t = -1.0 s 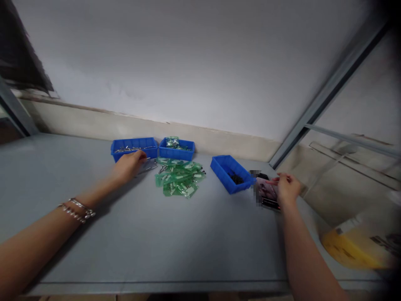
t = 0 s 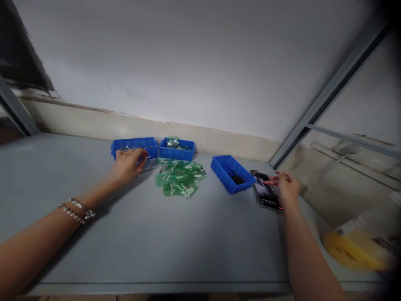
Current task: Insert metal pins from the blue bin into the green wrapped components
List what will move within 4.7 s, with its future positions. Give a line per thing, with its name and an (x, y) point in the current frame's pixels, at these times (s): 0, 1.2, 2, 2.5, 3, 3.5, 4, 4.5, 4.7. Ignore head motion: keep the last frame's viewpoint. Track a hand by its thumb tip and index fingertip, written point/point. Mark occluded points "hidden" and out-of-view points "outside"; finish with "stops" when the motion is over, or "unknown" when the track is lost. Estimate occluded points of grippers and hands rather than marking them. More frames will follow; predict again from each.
thin metal pin: hidden hidden hidden hidden (162, 163) (186, 190) stops
left hand: (145, 158)/(146, 156) (147, 158)/(148, 155) (146, 159)/(148, 155) (147, 159)/(149, 156) (159, 166)/(162, 164) (181, 191)/(185, 191) (182, 190)/(180, 194) (181, 188)/(181, 191) (180, 186)/(179, 193)
right hand: (277, 169)/(276, 173) (271, 171)/(273, 174) (284, 174)/(284, 176) unknown

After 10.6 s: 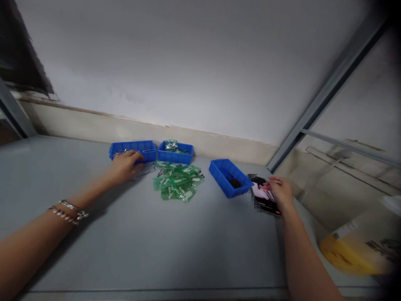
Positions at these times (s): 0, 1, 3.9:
left hand: (141, 163)/(142, 160) (148, 173)/(149, 174) (147, 171)/(151, 169)
right hand: (269, 182)/(270, 178) (265, 178)/(266, 176) (261, 191)/(261, 177)

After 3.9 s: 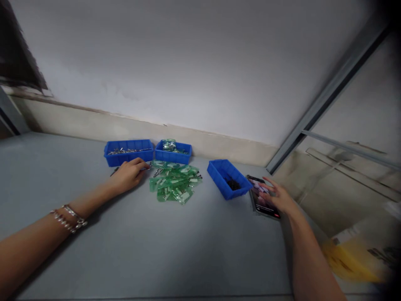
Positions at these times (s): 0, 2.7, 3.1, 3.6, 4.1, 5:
thin metal pin: hidden (157, 172) (173, 190) (178, 196) (176, 193) (178, 192)
left hand: (144, 171)/(149, 169) (155, 175)/(158, 174) (171, 191)/(175, 185) (175, 198)/(179, 195) (172, 188)/(168, 197) (173, 188)/(167, 197)
right hand: (260, 192)/(261, 178) (273, 176)/(274, 173) (180, 189)/(182, 196) (179, 195)/(182, 206) (179, 195)/(181, 205) (184, 192)/(184, 202)

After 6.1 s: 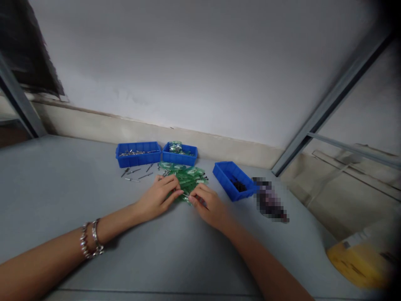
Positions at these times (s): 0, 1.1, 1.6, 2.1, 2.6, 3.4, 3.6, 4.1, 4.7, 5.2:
thin metal pin: (186, 196) (186, 192) (186, 196) (186, 195) (183, 182) hidden hidden hidden hidden hidden
thin metal pin: (125, 172) (125, 172) (125, 172) (125, 172) (125, 172) hidden hidden hidden (155, 168) (185, 193)
left hand: (183, 190)/(178, 196) (180, 189)/(179, 194) (182, 191)/(181, 195) (182, 191)/(180, 195) (178, 184)/(174, 190) (132, 150)/(129, 149) (135, 160)/(133, 160) (134, 170)/(129, 173) (153, 171)/(153, 172) (185, 195)/(184, 192)
right hand: (190, 196)/(191, 203) (191, 194)/(194, 204) (190, 199)/(190, 206) (191, 198)/(190, 205) (197, 190)/(194, 193) (213, 179)/(210, 182) (213, 180)/(210, 183) (211, 182)/(209, 188) (209, 183)/(206, 189) (195, 194)/(192, 197)

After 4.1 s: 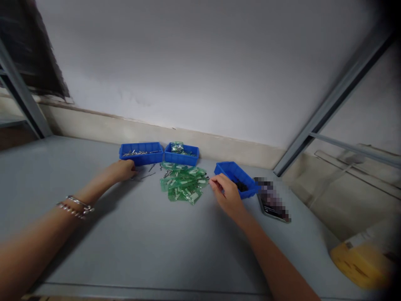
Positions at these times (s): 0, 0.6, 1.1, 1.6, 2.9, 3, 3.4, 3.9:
thin metal pin: hidden (157, 168) (187, 192) (190, 197) stops
left hand: (137, 170)/(132, 173) (155, 171)/(155, 172) (186, 194)/(186, 192) (189, 196)/(187, 193) (185, 191)/(182, 196) stops
right hand: (212, 181)/(210, 187) (210, 183)/(208, 189) (196, 194)/(194, 197) (192, 195)/(192, 201) stops

